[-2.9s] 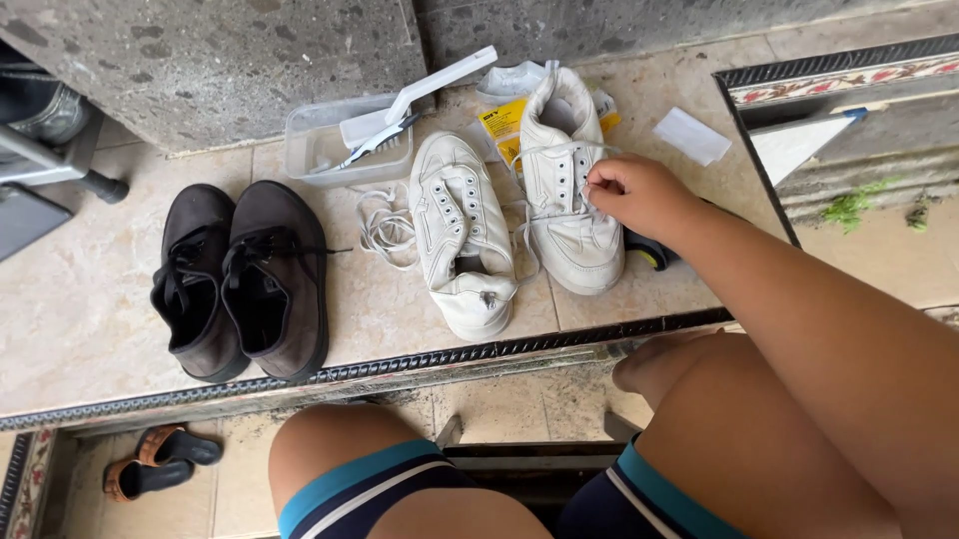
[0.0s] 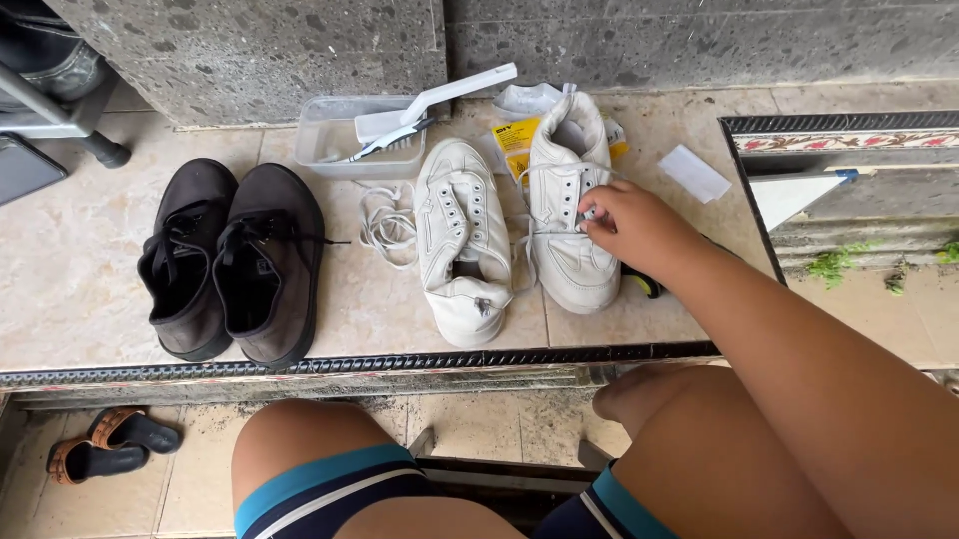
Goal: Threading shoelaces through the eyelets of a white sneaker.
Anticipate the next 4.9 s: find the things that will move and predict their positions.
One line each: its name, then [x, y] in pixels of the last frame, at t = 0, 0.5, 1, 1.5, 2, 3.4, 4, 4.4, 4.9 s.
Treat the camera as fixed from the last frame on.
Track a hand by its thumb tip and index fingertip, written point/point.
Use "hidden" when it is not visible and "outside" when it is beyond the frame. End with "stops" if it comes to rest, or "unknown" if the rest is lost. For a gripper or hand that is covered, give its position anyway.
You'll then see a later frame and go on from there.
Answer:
right hand: [592, 227]/[586, 211] [591, 230]/[586, 215] [585, 231]/[578, 208] [587, 223]/[581, 206] [583, 199]/[580, 173] [601, 224]/[589, 212] [605, 221]/[603, 222] [599, 214]/[598, 213] [590, 215]/[585, 211]

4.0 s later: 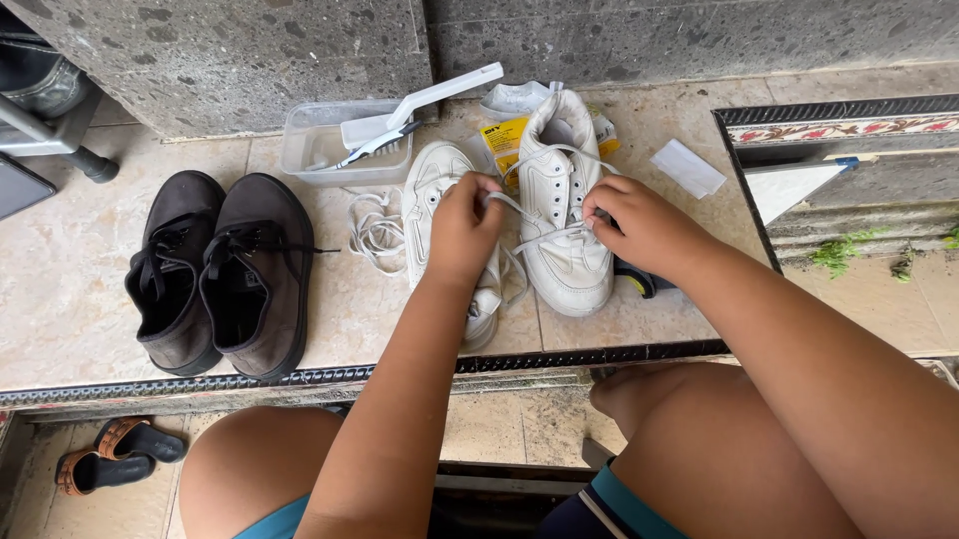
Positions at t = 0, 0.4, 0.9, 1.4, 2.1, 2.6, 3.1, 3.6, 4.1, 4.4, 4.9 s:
left hand: [497, 205]/[497, 194] [489, 202]/[498, 189] [505, 209]/[518, 194] [505, 209]/[518, 205] stops
right hand: [598, 221]/[596, 222] [592, 214]/[591, 213] [584, 216]/[579, 212] [587, 213]/[576, 207] [606, 230]/[596, 224] [578, 225]/[566, 216] [573, 215]/[563, 210] [571, 199]/[566, 200] [563, 200]/[562, 199] [565, 208]/[559, 206] [566, 210]/[560, 211]

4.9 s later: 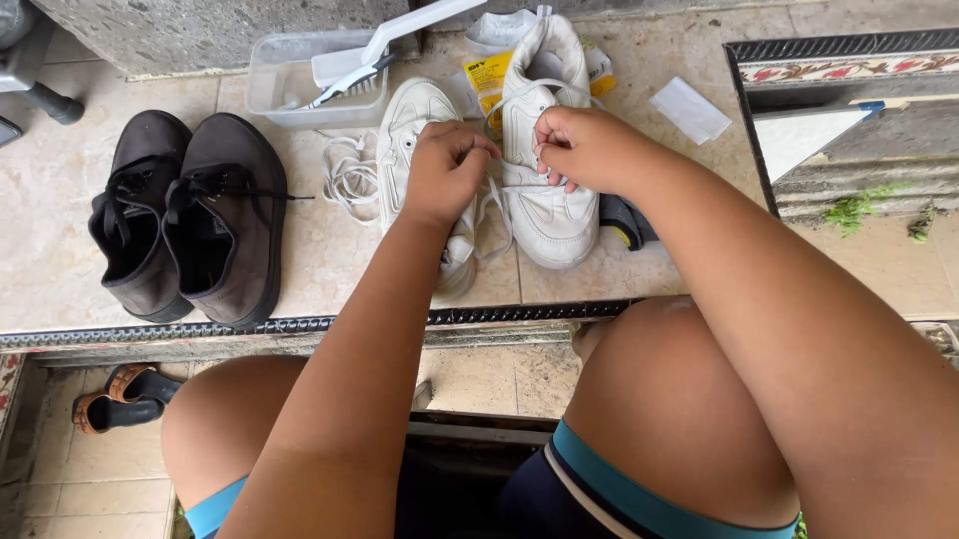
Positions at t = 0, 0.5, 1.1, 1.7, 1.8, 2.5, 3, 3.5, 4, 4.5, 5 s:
right hand: [545, 153]/[540, 154] [545, 158]/[542, 158] [547, 167]/[541, 155] [558, 169]/[542, 162] [561, 162]/[544, 157] [572, 143]/[563, 141] [588, 130]/[570, 127] [568, 166]/[558, 160] [566, 164]/[567, 167] [590, 150]/[594, 145] [588, 161]/[596, 161]

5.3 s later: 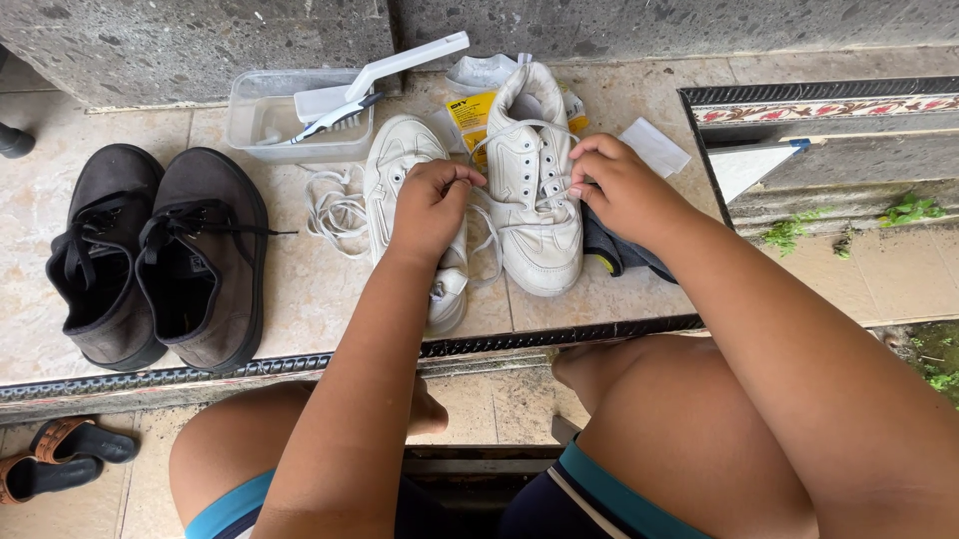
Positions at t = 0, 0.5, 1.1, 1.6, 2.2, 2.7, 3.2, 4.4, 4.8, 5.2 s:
left hand: [461, 180]/[483, 182] [461, 179]/[483, 180] [459, 178]/[482, 178] [423, 161]/[451, 151] [427, 160]/[457, 154] stops
right hand: [574, 190]/[582, 187] [565, 195]/[562, 183] [546, 204]/[550, 203] [549, 200]/[552, 201] [557, 192]/[565, 193] [552, 205]/[550, 194] [553, 204]/[550, 202] [556, 196]/[561, 193] [565, 190]/[567, 186] [558, 203]/[557, 184]

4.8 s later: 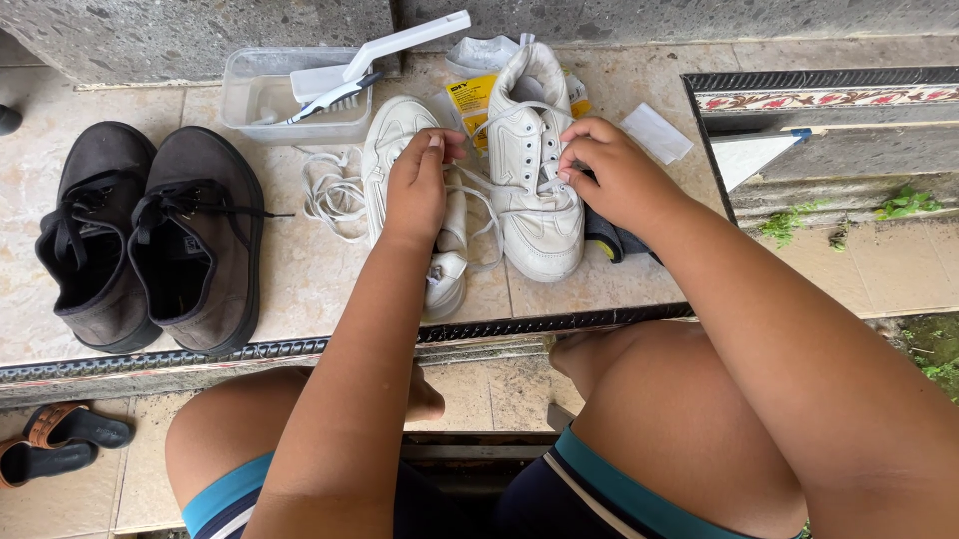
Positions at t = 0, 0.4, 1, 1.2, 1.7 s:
left hand: [433, 141]/[463, 141] [433, 142]/[463, 141] [433, 142]/[463, 141] [426, 139]/[458, 136] [405, 135]/[444, 128]
right hand: [568, 174]/[570, 170] [561, 187]/[560, 168] [554, 187]/[551, 180] stops

